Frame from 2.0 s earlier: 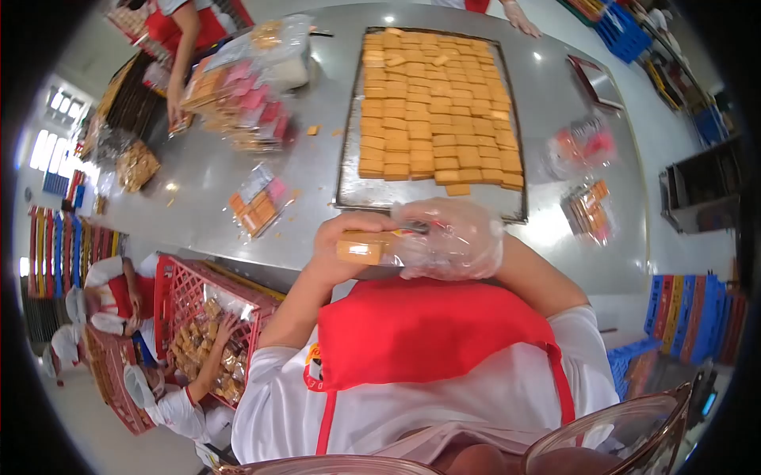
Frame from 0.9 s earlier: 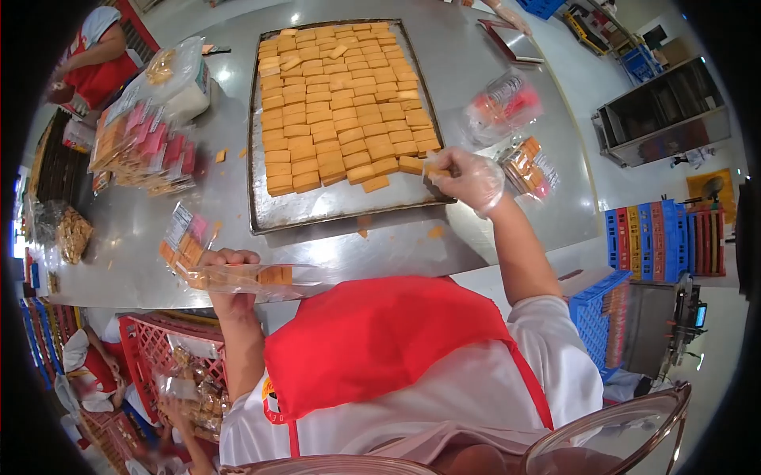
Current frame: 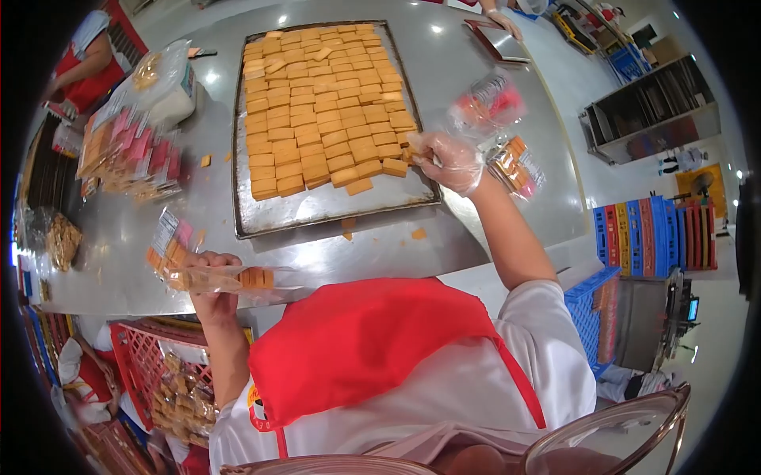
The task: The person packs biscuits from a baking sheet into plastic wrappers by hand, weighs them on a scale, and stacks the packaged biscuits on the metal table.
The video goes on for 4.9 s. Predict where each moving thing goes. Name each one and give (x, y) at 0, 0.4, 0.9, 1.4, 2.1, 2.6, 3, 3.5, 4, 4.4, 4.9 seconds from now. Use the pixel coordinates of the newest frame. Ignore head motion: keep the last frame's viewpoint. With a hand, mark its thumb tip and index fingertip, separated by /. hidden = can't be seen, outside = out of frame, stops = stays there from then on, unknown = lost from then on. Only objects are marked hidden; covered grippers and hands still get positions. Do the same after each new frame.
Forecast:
clear labeled packet of biscuits: (228, 279) (240, 276) (246, 295) (280, 228) (305, 260) (315, 263) (314, 259) (299, 246) (298, 253) (294, 253) (291, 250)
handful of biscuits: (414, 154) (416, 163) (429, 146) (341, 209) hidden hidden hidden hidden hidden hidden hidden
left hand: (217, 293)/(203, 261) (224, 291)/(210, 259) (214, 291)/(213, 269) (267, 249)/(245, 223) (297, 277)/(278, 252) (302, 308)/(301, 242) (289, 293)/(294, 233) (254, 248)/(268, 204) (243, 250)/(255, 207) unknown
right hand: (422, 160)/(423, 148) (422, 176)/(424, 158) (427, 157)/(439, 140) (353, 227)/(346, 197) (374, 249)/(354, 211) (356, 215)/(321, 168) (336, 209)/(317, 195) (336, 219)/(318, 195) (332, 217)/(321, 213) (333, 228)/(320, 204) (324, 236)/(317, 203)

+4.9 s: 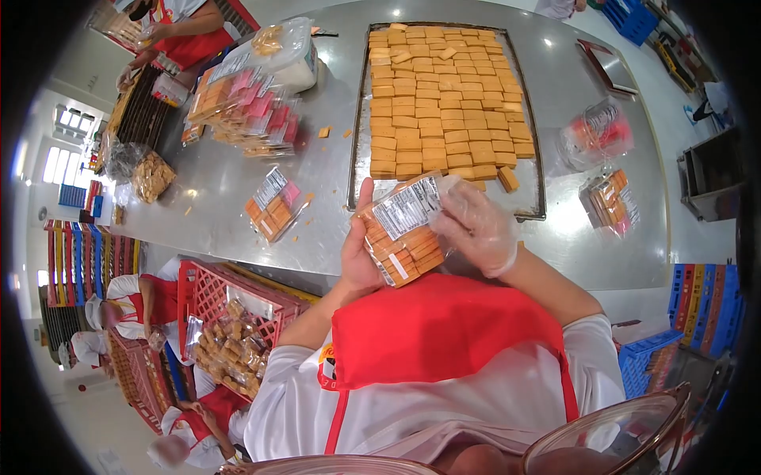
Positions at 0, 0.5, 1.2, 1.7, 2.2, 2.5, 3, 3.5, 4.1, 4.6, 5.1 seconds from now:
clear labeled packet of biscuits: (404, 230) (435, 242) (429, 250) (435, 260) (434, 257) (434, 257) (437, 261) (442, 255) (434, 253) (428, 252) (406, 259)
left hand: (354, 217)/(374, 179) (389, 226)/(419, 200) (429, 262)/(429, 238) (429, 269)/(429, 251) (427, 268)/(428, 248) (430, 269)/(429, 248) (431, 271)/(434, 249) (429, 262)/(429, 240) (420, 261)/(426, 243) (401, 238)/(408, 236) (398, 237)/(398, 241)
right hand: (439, 225)/(440, 193) (455, 223)/(440, 210) (445, 245)/(434, 238) (447, 267)/(429, 244) (441, 262)/(437, 241) (443, 260)/(440, 242) (448, 265)/(442, 249) (538, 178)/(545, 177) (446, 268)/(427, 242) (436, 272)/(421, 245) (416, 274)/(406, 256)

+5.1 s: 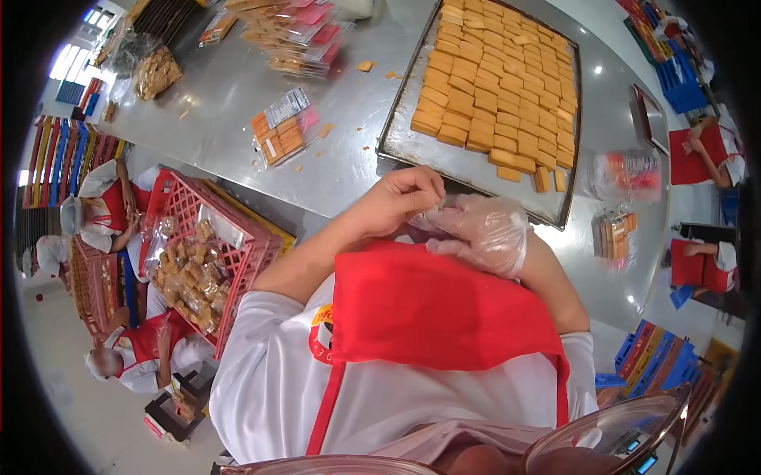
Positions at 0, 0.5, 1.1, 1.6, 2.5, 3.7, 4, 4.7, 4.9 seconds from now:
clear labeled packet of biscuits: (435, 226) (443, 219) (441, 220) (421, 222) (441, 201) (462, 208) (702, 188) (656, 134) (662, 134)
left hand: (433, 200)/(431, 204) (448, 187)/(450, 148) (420, 195)/(432, 177) (405, 219)/(405, 179) (370, 159)/(425, 145) (434, 210)/(410, 131) (369, 161)/(352, 127) (351, 165)/(338, 146) (350, 163)/(336, 147)
right hand: (443, 246)/(436, 223) (467, 212)/(462, 204) (484, 219)/(477, 220) (461, 251)/(452, 238) (480, 235)/(481, 210) (525, 206)/(513, 185) (716, 222)/(711, 201) (677, 147)/(671, 150) (681, 141)/(686, 152)

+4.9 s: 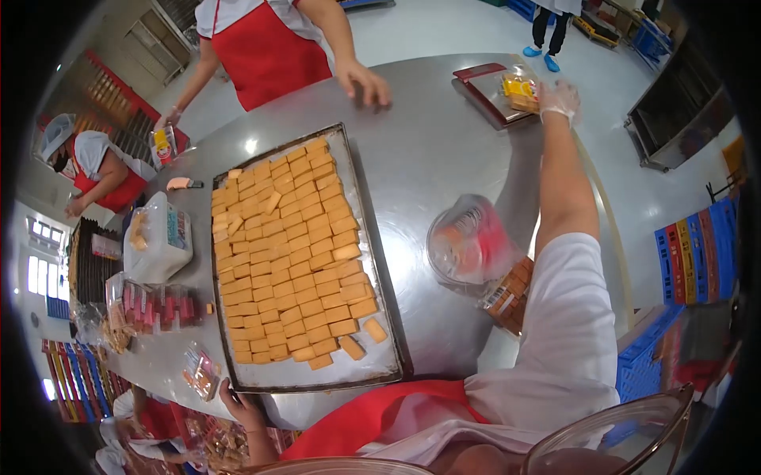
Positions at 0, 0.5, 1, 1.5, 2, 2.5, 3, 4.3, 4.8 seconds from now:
clear labeled packet of biscuits: (520, 94) (515, 93) (505, 111) (515, 155) (520, 172) (520, 172) (520, 172) (178, 364) (199, 367)
red and silver kitchen scale: (496, 94) (494, 94) (477, 118) (473, 167) (475, 155) stops
clear labeled packet of biscuits: (201, 372) (201, 372) (201, 372) (201, 372) (201, 372) (201, 372) (201, 372) (206, 378) (202, 391)
left hand: (238, 389)/(227, 380) (242, 388)/(228, 381) (243, 388)/(230, 381) (244, 388)/(232, 380) (239, 390)/(233, 383) (234, 391)/(230, 383) (234, 391)/(229, 383) (189, 388)/(173, 378) (211, 397)/(185, 386)
right hand: (541, 80)/(558, 82) (496, 75)/(509, 77) (488, 122)/(487, 95) (497, 134)/(501, 105) (545, 135)/(563, 128) (602, 180)/(593, 187) (585, 163)/(567, 176) (163, 373)/(170, 365) (187, 366)/(196, 362)

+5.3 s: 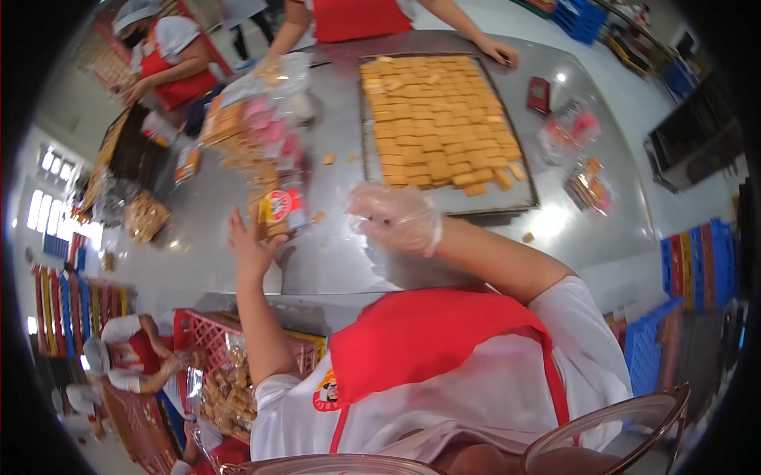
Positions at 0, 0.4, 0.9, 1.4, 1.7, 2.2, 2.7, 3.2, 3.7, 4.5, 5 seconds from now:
empty printed plastic wrapper: hidden hidden hidden hidden hidden hidden (585, 126) (582, 110) (355, 199) (362, 264) (360, 264)
small stack of biscuits: (503, 178) (503, 178) (503, 178) (503, 178) (503, 178) (503, 178) (503, 178) (503, 178) (503, 178) (508, 190) (485, 178)
left hand: (281, 240)/(260, 208) (293, 228)/(275, 194) (438, 446)/(472, 320) (415, 405)/(514, 154) (350, 206)/(359, 200) (439, 172)/(438, 164) (582, 126)/(584, 110) (581, 98)/(579, 93) (349, 205)/(358, 199) (386, 258)/(387, 257) (385, 259)/(386, 256)
right hand: (364, 229)/(357, 210) (551, 176)/(554, 174) (518, 178)/(520, 177) (507, 185)/(511, 177) (510, 189)/(512, 182) (551, 197)/(553, 195) (558, 198)/(560, 196) (553, 205)/(554, 201) (561, 186)/(565, 184) (514, 187)/(517, 181) (490, 183)/(487, 170)

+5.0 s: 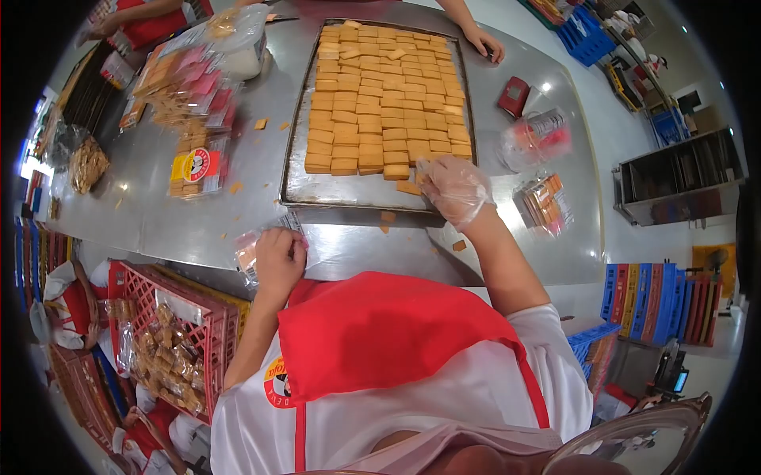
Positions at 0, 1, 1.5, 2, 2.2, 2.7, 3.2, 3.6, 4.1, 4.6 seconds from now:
small stack of biscuits: (423, 173) (391, 178) (389, 179) (390, 191) (394, 191) (390, 180) (389, 190) (422, 185) (461, 180) (467, 174)
flat rectangular biscuit: (408, 188) hidden hidden hidden hidden hidden hidden hidden (439, 183) (439, 183)
right hand: (426, 181)/(426, 166) (396, 183)/(397, 176) (395, 177)/(397, 171) (397, 198)/(399, 190) (399, 198)/(399, 190) (400, 187)/(400, 181) (396, 195)/(395, 189) (391, 195)/(397, 188) (470, 175)/(479, 170) (464, 181)/(472, 159)

